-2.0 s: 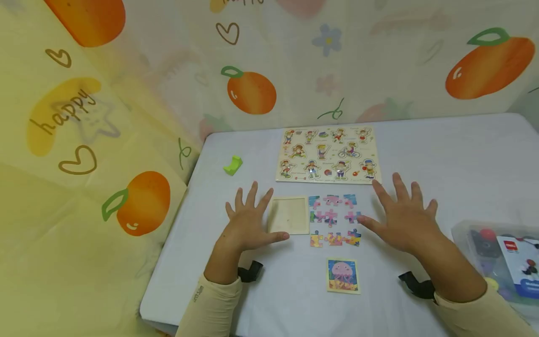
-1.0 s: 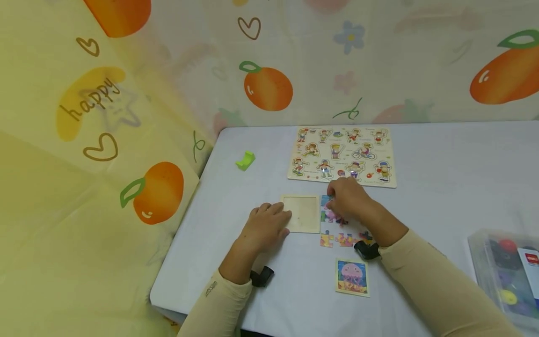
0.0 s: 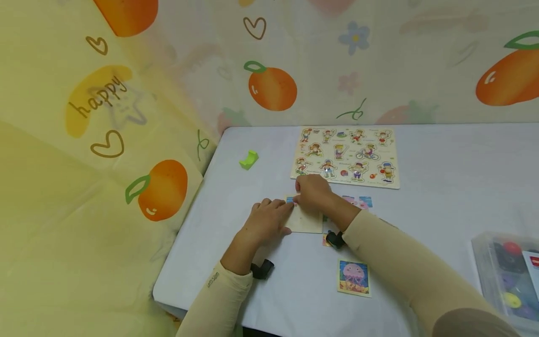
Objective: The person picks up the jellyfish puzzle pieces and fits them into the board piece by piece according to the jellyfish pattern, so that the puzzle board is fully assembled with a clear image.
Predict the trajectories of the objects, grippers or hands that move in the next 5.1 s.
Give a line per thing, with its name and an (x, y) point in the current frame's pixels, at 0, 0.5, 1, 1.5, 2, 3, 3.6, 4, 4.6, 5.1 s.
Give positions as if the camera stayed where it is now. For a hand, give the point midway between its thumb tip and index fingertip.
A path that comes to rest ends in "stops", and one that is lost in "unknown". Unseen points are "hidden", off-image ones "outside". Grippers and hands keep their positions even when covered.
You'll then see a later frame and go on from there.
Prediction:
pink jellyfish head puzzle piece: (348, 200) (347, 201) (346, 201) (306, 201) stops
blue corner puzzle piece: (365, 201) (365, 201) (365, 201) (365, 201) (365, 201) (366, 201) (329, 198) (314, 200) stops
right hand: (291, 196) (319, 192) (343, 202) (302, 202) (296, 204) (360, 203) (325, 196) (311, 198) (320, 201) (329, 217)

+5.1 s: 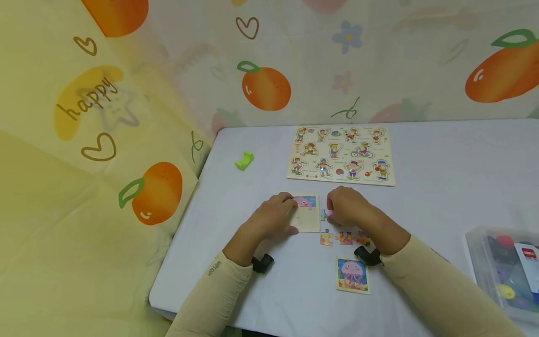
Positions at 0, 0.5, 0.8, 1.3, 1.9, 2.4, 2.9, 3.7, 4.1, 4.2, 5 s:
green seaweed and pink puzzle piece: (325, 214) (316, 208) (292, 208) stops
pink tentacle center puzzle piece: (341, 217) (341, 217) (341, 217) (340, 217) (340, 216) (337, 214) (302, 211) stops
left hand: (293, 217) (283, 210) (282, 209) (281, 204) (286, 204) (292, 207) (291, 207) (293, 206) (293, 206) (293, 206) (301, 211)
right hand: (325, 216) (315, 206) (291, 206) (288, 205) (333, 213) (331, 211) (299, 205) (297, 200) (298, 201) (300, 199) (357, 218)

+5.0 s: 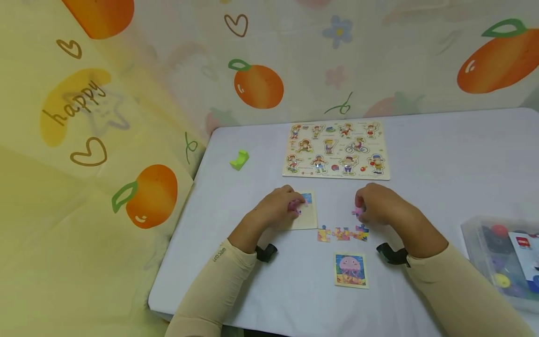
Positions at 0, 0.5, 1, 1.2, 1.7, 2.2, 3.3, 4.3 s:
pink and dark blue edge puzzle piece: (359, 212) (315, 207) (305, 207) (307, 209) stops
yellow-orange corner puzzle piece: (323, 235) (323, 235) (323, 235) (323, 235) (323, 235) (323, 233) (290, 219) (291, 219)
left hand: (296, 209) (295, 208) (295, 204) (295, 205) (295, 206) (288, 210) (280, 214) (284, 214)
right hand: (352, 214) (308, 208) (299, 211) (301, 202) (310, 208) (317, 232) (285, 211) (336, 236)

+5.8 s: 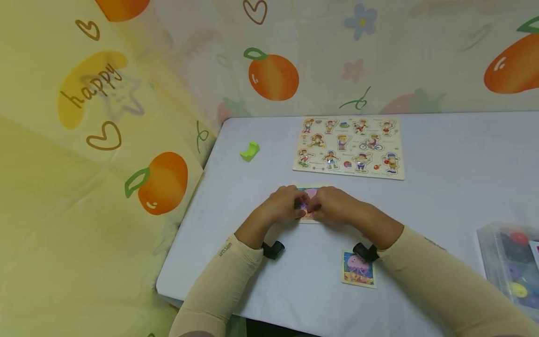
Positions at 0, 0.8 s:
left hand: (301, 209) (315, 211)
right hand: (307, 215) (364, 233)

